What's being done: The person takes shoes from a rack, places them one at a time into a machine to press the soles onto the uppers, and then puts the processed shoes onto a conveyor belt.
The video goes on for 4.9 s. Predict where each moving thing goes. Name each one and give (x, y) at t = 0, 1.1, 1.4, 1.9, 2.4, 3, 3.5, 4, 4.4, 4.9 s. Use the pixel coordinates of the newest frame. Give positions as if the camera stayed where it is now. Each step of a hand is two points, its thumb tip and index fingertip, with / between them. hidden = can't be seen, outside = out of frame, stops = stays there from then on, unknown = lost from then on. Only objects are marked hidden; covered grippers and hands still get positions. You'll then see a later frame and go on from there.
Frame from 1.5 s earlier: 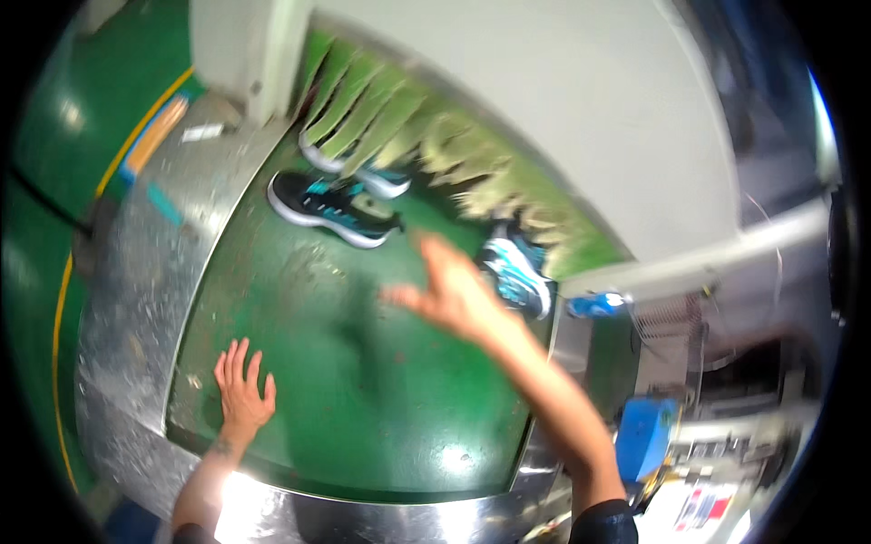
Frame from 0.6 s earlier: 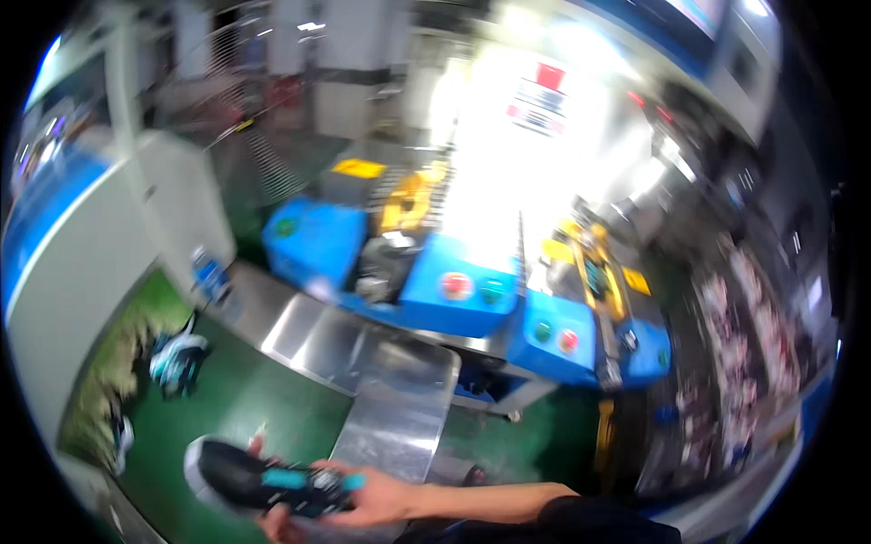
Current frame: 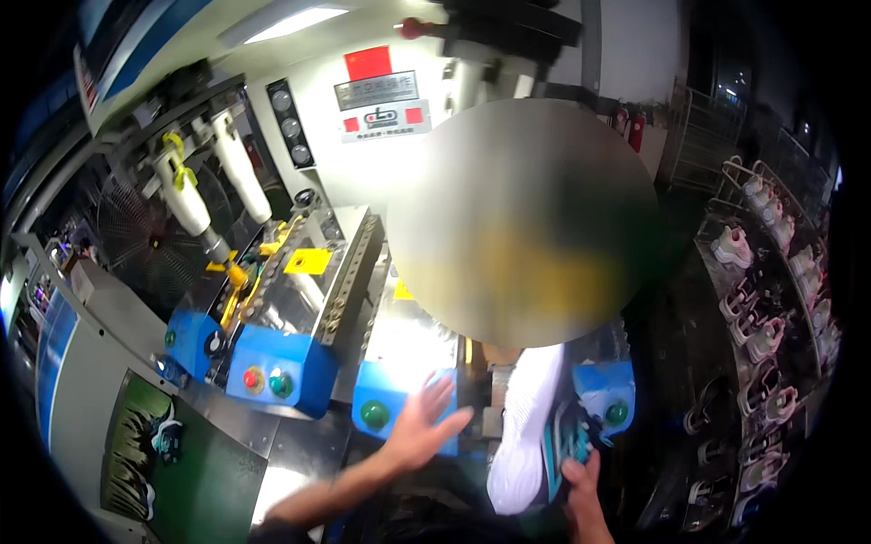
black and teal sneaker: (542, 428) (501, 332) (492, 312) (483, 294) stops
black and teal sneaker: hidden (308, 458) (306, 489) (333, 482) (302, 488) (292, 496) (181, 536) (149, 501) stops
black and teal sneaker: (166, 435) (166, 435) (166, 435) (166, 435) (166, 435) (166, 435) (166, 435) (166, 435) (167, 417) (153, 528)
left hand: (461, 416)/(433, 378) (323, 511)/(320, 495) (316, 530)/(323, 529) (315, 502)/(320, 498) (302, 514)/(304, 510) (287, 519)/(291, 513) (268, 533)/(239, 530) (181, 531)/(169, 527) outside/(167, 535) (109, 507)/(131, 501)
right hand: (560, 468)/(567, 437) (493, 296)/(512, 278) (488, 301)/(506, 283) (531, 328)/(536, 328) (538, 359)/(543, 353) (317, 403)/(317, 381) outside (148, 437)/(143, 406) (164, 432)/(168, 411) (102, 499)/(113, 489)

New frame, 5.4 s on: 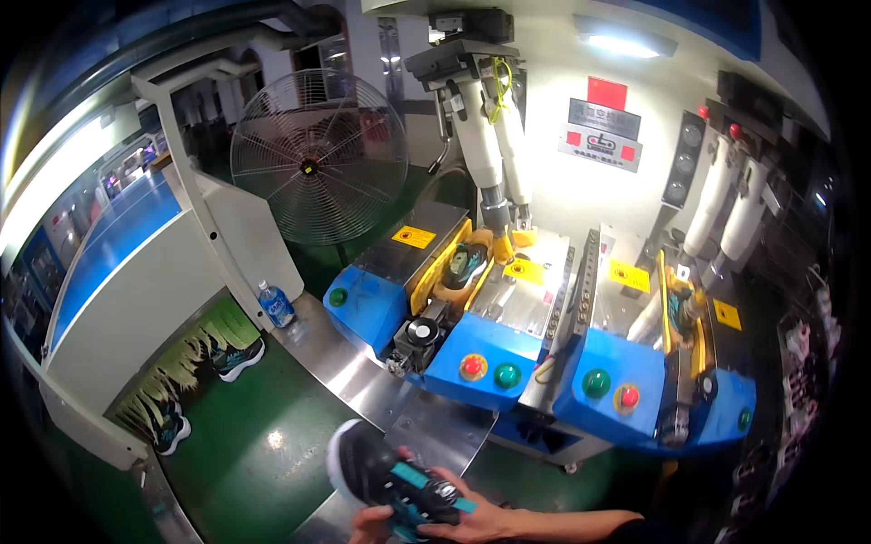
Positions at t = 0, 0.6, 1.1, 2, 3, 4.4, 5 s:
black and teal sneaker: (397, 484) (479, 398) (466, 290) (467, 269) (467, 269) hidden hidden
black and teal sneaker: (465, 262) (467, 269) (378, 272) (334, 379) outside hidden hidden
left hand: (401, 482)/(398, 451) (476, 273)/(458, 263) (354, 295)/(355, 293) (311, 404)/(325, 402) outside/(317, 542) unknown
right hand: (423, 526)/(428, 473) (492, 419)/(508, 391) (478, 279)/(474, 289) (456, 319)/(470, 286) outside/(440, 523) unknown

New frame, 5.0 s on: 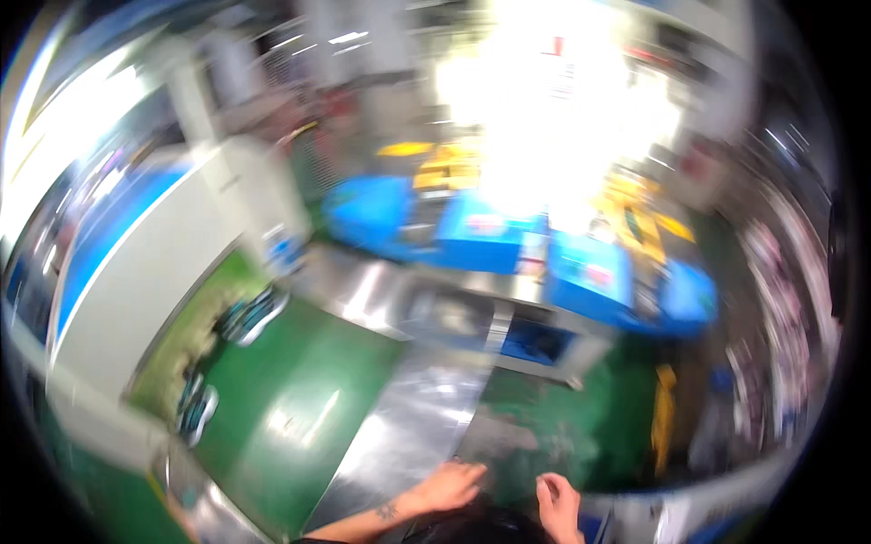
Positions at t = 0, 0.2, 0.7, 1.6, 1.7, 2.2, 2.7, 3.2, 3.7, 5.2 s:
black and teal sneaker: hidden hidden hidden (622, 224) (622, 224) (608, 228) (628, 221) (503, 343) (497, 366) (379, 373)
black and teal sneaker: (196, 412) (196, 412) (173, 424) (426, 292) (550, 269) (685, 288) (666, 243) (617, 214) (622, 204) hidden
left hand: (476, 487)/(482, 466) (298, 468)/(284, 462) (276, 495)/(263, 492) (402, 365)/(382, 340) (489, 343)/(471, 324) (609, 241)/(590, 222) (618, 243)/(599, 238) (515, 379)/(507, 380) (479, 386)/(471, 393) (293, 439)/(277, 435)
right hand: (543, 483)/(542, 480) (396, 431)/(398, 423) (209, 433)/(200, 413) (426, 371)/(419, 321) (520, 350)/(510, 324) (680, 341)/(679, 334) (668, 285)/(663, 287) (602, 240)/(610, 236) (604, 233)/(616, 225) (320, 371)/(315, 350)

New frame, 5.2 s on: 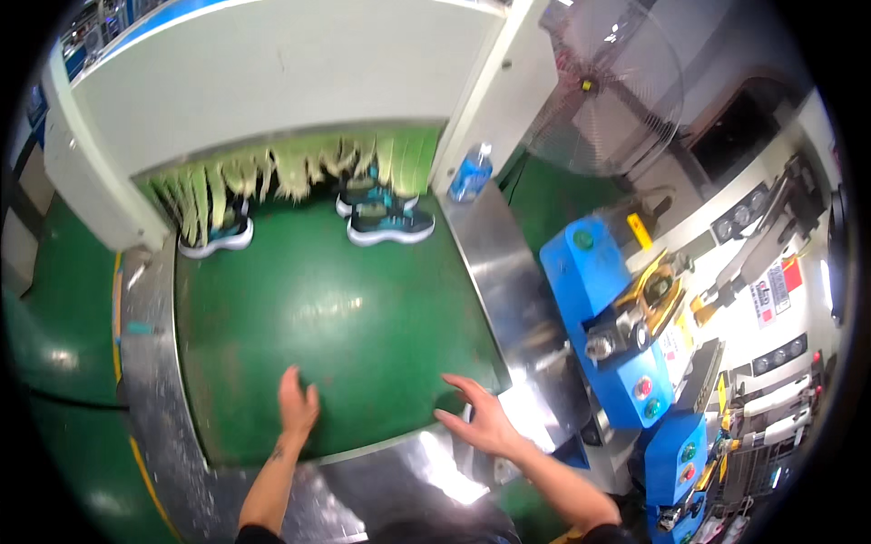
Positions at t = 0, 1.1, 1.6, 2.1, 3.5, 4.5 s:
black and teal sneaker: (460, 412) (460, 412) (460, 412) (460, 412) (460, 412) (451, 440)
black and teal sneaker: hidden (662, 301) (662, 301) (648, 299) (570, 360) (457, 536)
black and teal sneaker: (391, 224) (397, 431) (608, 475) (683, 396) (671, 302) hidden
left hand: (312, 392)/(296, 372) (374, 460)/(400, 432) (569, 436)/(563, 412) (640, 300)/(636, 284) (521, 384)/(519, 369) (383, 502)/(396, 488)
right hand: (439, 416)/(446, 379) (474, 499)/(481, 466) (600, 490)/(600, 470) (641, 446)/(657, 429) (630, 422)/(659, 396) (461, 484)/(491, 467)

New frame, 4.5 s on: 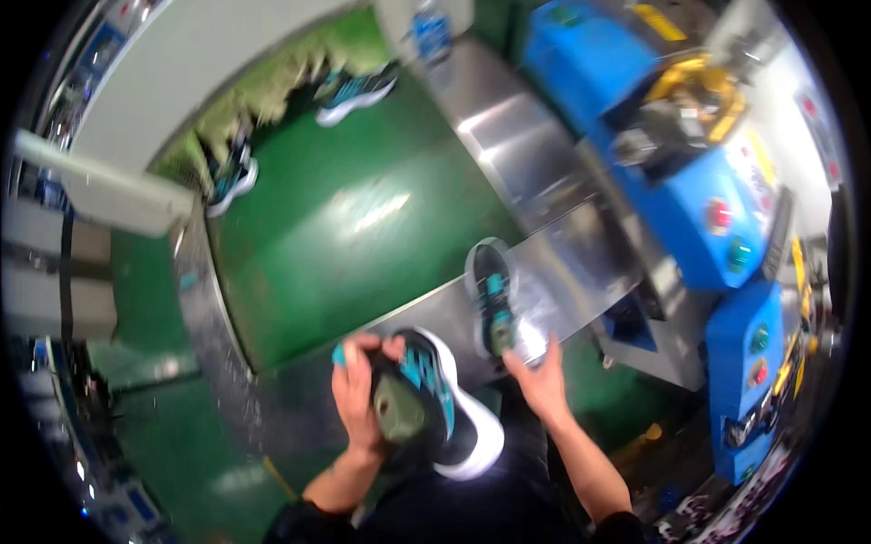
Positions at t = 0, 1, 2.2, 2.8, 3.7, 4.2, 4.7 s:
black and teal sneaker: (495, 302) outside hidden hidden hidden hidden hidden
black and teal sneaker: (433, 403) outside hidden hidden hidden hidden hidden
black and teal sneaker: (231, 182) (231, 182) (231, 182) (267, 195) hidden hidden hidden
left hand: (351, 359)/(377, 346) outside (287, 304)/(275, 286) (278, 350)/(269, 333) outside unknown
right hand: (509, 352)/(548, 328) outside (392, 408)/(408, 382) (300, 210)/(308, 174) unknown

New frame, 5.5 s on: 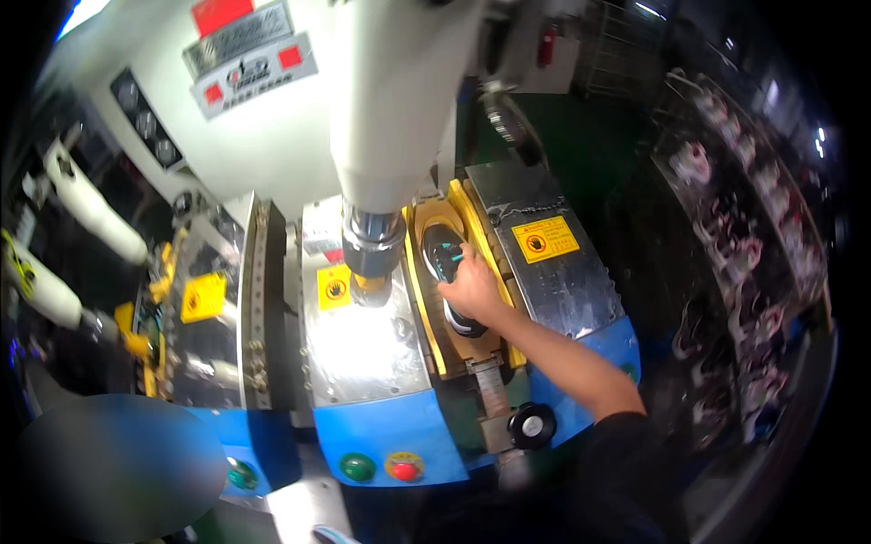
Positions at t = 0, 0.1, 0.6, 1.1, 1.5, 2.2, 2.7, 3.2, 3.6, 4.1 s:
black and teal sneaker: (331, 536) (354, 539) (360, 540) outside outside outside outside outside hidden hidden
black and teal sneaker: hidden hidden hidden hidden (254, 241) (254, 241) (254, 241) (254, 241) (235, 265) (155, 384)
black and teal sneaker: (453, 279) (443, 283) (494, 331) (494, 331) hidden hidden hidden hidden hidden hidden
black and teal sneaker: (177, 520) (177, 520) (177, 520) (177, 520) (177, 520) (160, 496) hidden outside outside (233, 366)
right hand: (446, 283)/(466, 250) (435, 286)/(455, 254) (329, 466)/(309, 439) outside outside (154, 516)/(128, 495) unknown

